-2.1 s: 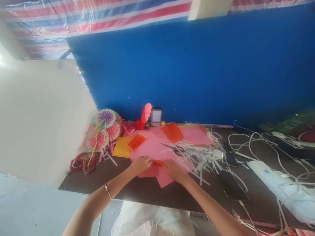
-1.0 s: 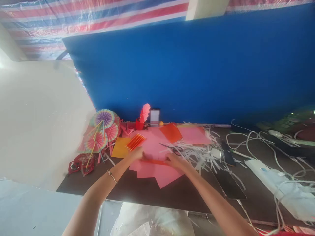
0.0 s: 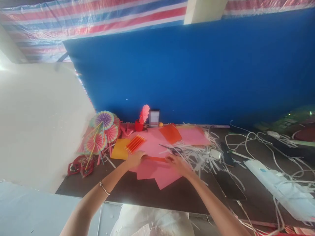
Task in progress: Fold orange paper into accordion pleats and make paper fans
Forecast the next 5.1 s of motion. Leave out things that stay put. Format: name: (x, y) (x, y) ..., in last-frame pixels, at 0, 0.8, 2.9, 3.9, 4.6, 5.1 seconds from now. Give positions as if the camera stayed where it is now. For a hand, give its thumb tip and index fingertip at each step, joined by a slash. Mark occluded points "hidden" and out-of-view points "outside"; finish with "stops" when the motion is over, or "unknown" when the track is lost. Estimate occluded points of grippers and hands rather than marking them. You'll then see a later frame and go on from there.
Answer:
left hand: (148, 156)/(148, 159) (147, 160)/(148, 161) (147, 164)/(149, 164) (143, 159)/(142, 157) (145, 162)/(145, 165) (146, 161)/(148, 160)

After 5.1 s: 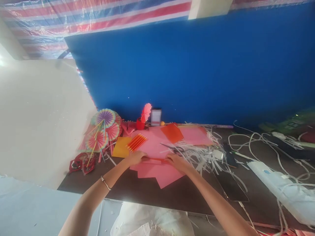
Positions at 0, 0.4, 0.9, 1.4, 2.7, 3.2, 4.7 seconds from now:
orange pleated paper: (156, 161) (156, 162) (159, 164) (160, 161) (158, 144) (157, 143) (164, 154)
left hand: (147, 159)/(149, 159) (150, 158)/(152, 159) (156, 168)/(153, 169) (152, 165)/(153, 161) (158, 157)/(160, 149) (159, 155)/(160, 147) (163, 163)/(162, 159)
right hand: (167, 157)/(166, 161) (168, 158)/(168, 163) (168, 159)/(169, 164) (168, 155)/(169, 159) (159, 156)/(161, 158) (164, 153)/(164, 156) (167, 147)/(167, 144)

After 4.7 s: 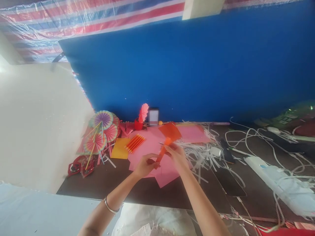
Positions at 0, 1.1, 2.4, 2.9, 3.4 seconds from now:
orange pleated paper: (162, 153) (155, 153) (154, 153) stops
left hand: (161, 162)/(160, 158) (147, 152)/(148, 151) unknown
right hand: (165, 146)/(164, 143) (166, 151)/(163, 149) (164, 152)/(160, 154) unknown

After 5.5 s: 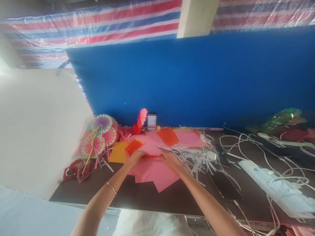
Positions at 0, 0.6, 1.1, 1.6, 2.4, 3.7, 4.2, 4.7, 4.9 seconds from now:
orange pleated paper: (153, 156) (154, 149) (150, 147) (151, 147) (159, 150) (159, 155) stops
left hand: (146, 158)/(147, 156) (147, 148)/(147, 142) (158, 152)/(158, 152) (153, 151)/(155, 156) (157, 158)/(160, 160) (159, 158)/(160, 160) (158, 156)/(159, 160) (157, 156)/(157, 162) (158, 156)/(158, 163)
right hand: (162, 156)/(160, 158) (164, 151)/(161, 152) (158, 155)/(154, 154) (157, 155)/(156, 153) (159, 151)/(159, 153) (162, 150)/(162, 151) (163, 150)/(163, 151) (160, 152)/(160, 148) (160, 151)/(160, 148)

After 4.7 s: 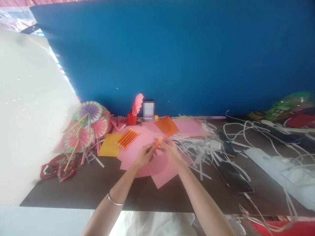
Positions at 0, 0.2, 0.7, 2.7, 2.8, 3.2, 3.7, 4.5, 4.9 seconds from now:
orange pleated paper: (157, 145) (157, 146) (156, 153) (159, 150) (160, 149) (160, 148) (160, 149) (155, 146) (160, 151)
left hand: (156, 146)/(155, 154) (156, 146)/(156, 154) (158, 150)/(160, 156) (155, 159)/(158, 152) unknown
right hand: (159, 141)/(158, 138) (159, 140)/(158, 138) (163, 139)/(161, 137) (166, 137)/(163, 138) (167, 137)/(163, 138) (167, 137)/(164, 137) (167, 142)/(166, 139) (164, 144)/(158, 139) (163, 142)/(162, 141)

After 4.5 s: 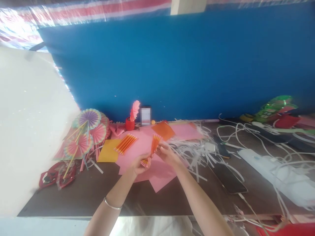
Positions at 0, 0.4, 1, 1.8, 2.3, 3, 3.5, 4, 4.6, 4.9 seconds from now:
orange pleated paper: (152, 150) (157, 154) (156, 149) (144, 154) (145, 152) (147, 150) (146, 150) (143, 154) stops
white tape roll: hidden hidden hidden hidden hidden (191, 142) (155, 141) (145, 150) (129, 151) (132, 152)
white paper strip: hidden hidden hidden hidden hidden hidden (143, 145) (152, 142) (161, 139) (165, 138)
left hand: (151, 153)/(152, 153) (154, 155)/(156, 155) (153, 156)/(153, 152) (135, 154)/(136, 154) (135, 155)/(137, 156) (138, 160)/(143, 157) (136, 161)/(144, 154) (137, 151)/(137, 149) (131, 147)/(132, 146) (132, 148)/(134, 147)
right hand: (160, 148)/(155, 143) (159, 146)/(158, 145) (162, 141)/(163, 143) (155, 149)/(156, 149) (177, 145)/(175, 146) (186, 144)/(184, 144) (161, 144)/(160, 146) (156, 148)/(153, 150) (151, 142)/(150, 144) (164, 140)/(162, 139)

